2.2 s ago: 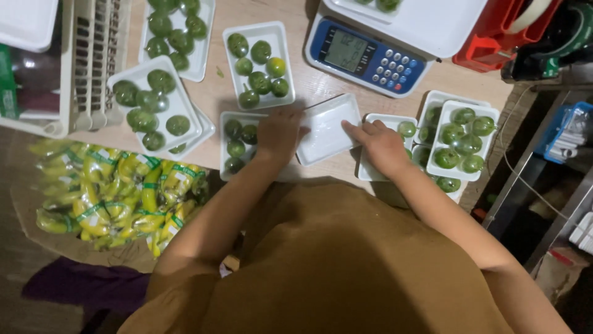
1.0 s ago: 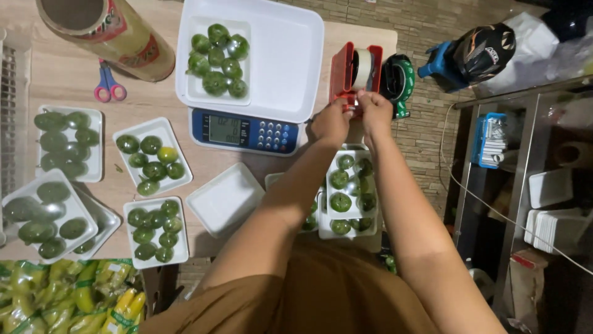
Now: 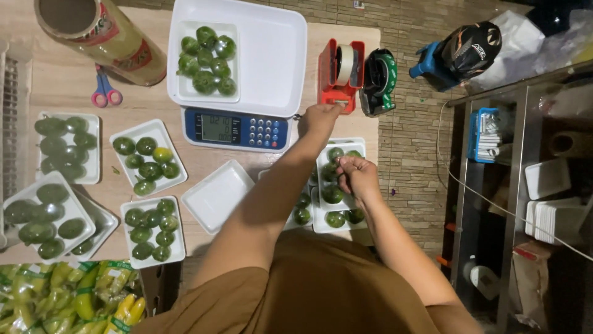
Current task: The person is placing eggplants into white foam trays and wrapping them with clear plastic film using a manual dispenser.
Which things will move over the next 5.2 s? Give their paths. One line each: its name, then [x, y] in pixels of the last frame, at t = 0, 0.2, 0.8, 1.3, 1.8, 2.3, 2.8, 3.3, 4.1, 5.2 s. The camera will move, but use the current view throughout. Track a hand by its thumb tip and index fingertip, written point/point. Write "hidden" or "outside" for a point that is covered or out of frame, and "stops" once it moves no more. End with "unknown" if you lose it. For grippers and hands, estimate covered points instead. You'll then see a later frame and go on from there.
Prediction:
film-wrapped white foam tray of green eggplants: [219, 196] [219, 196] [219, 196] [224, 198] [233, 192] [233, 193] [233, 194] [230, 195] [234, 194] [238, 194]
strip of clear adhesive tape: [338, 164] [340, 162] [310, 165] [227, 178] [213, 163] [221, 160] [225, 163] hidden hidden hidden
left hand: [341, 108]/[337, 109] [337, 111]/[335, 107] [247, 171]/[253, 148] [191, 220]/[169, 208] [210, 213]/[177, 201] [212, 215]/[174, 201] [213, 215]/[174, 203] [210, 217]/[174, 206] [218, 216]/[184, 208] [211, 211]/[186, 203]
right hand: [342, 160]/[337, 162] [342, 158]/[338, 158] [312, 173]/[311, 158] [238, 176]/[238, 176] [221, 159]/[218, 156] [229, 161]/[226, 157] [232, 168]/[231, 159] [171, 201]/[171, 193] [176, 195]/[174, 196] [174, 205]/[174, 205]

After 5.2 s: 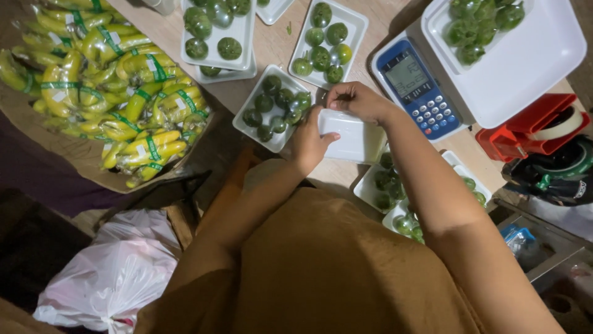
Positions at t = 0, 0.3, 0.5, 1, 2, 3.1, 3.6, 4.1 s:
film-wrapped white foam tray of green eggplants: [349, 135] [350, 137] [349, 137] [349, 138] [347, 135] [447, 184] [477, 218] [419, 190]
left hand: [338, 135]/[321, 108] [338, 135]/[321, 109] [338, 136]/[321, 109] [337, 140]/[311, 103] [330, 132]/[313, 107] [423, 171]/[441, 128] [424, 171]/[434, 154] [354, 159]/[356, 150]
right hand: [326, 105]/[326, 105] [323, 110]/[322, 108] [325, 115]/[323, 111] [318, 119]/[315, 99] [360, 136]/[387, 118] [462, 200]/[476, 173] [484, 237]/[515, 231] [394, 193]/[394, 186]

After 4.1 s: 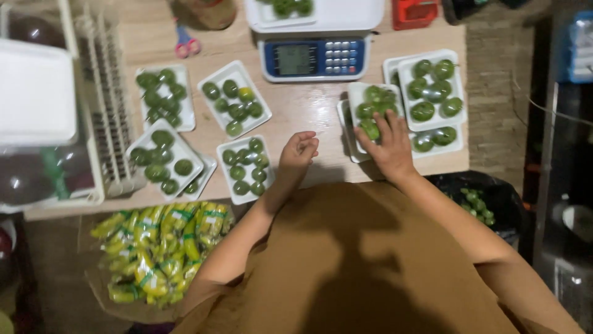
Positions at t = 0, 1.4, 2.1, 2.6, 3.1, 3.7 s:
white foam tray full of round green eggplants: [288, 7] [288, 7] [288, 7] outside outside [281, 86]
left hand: [315, 143]/[313, 135] [265, 254]/[267, 250] [278, 202]/[271, 199] [286, 191]/[292, 192] [276, 196]/[281, 193] [244, 131]/[259, 124]
right hand: [364, 134]/[355, 130] [427, 152]/[427, 135] [374, 96]/[375, 58] outside outside [298, 114]/[287, 75]

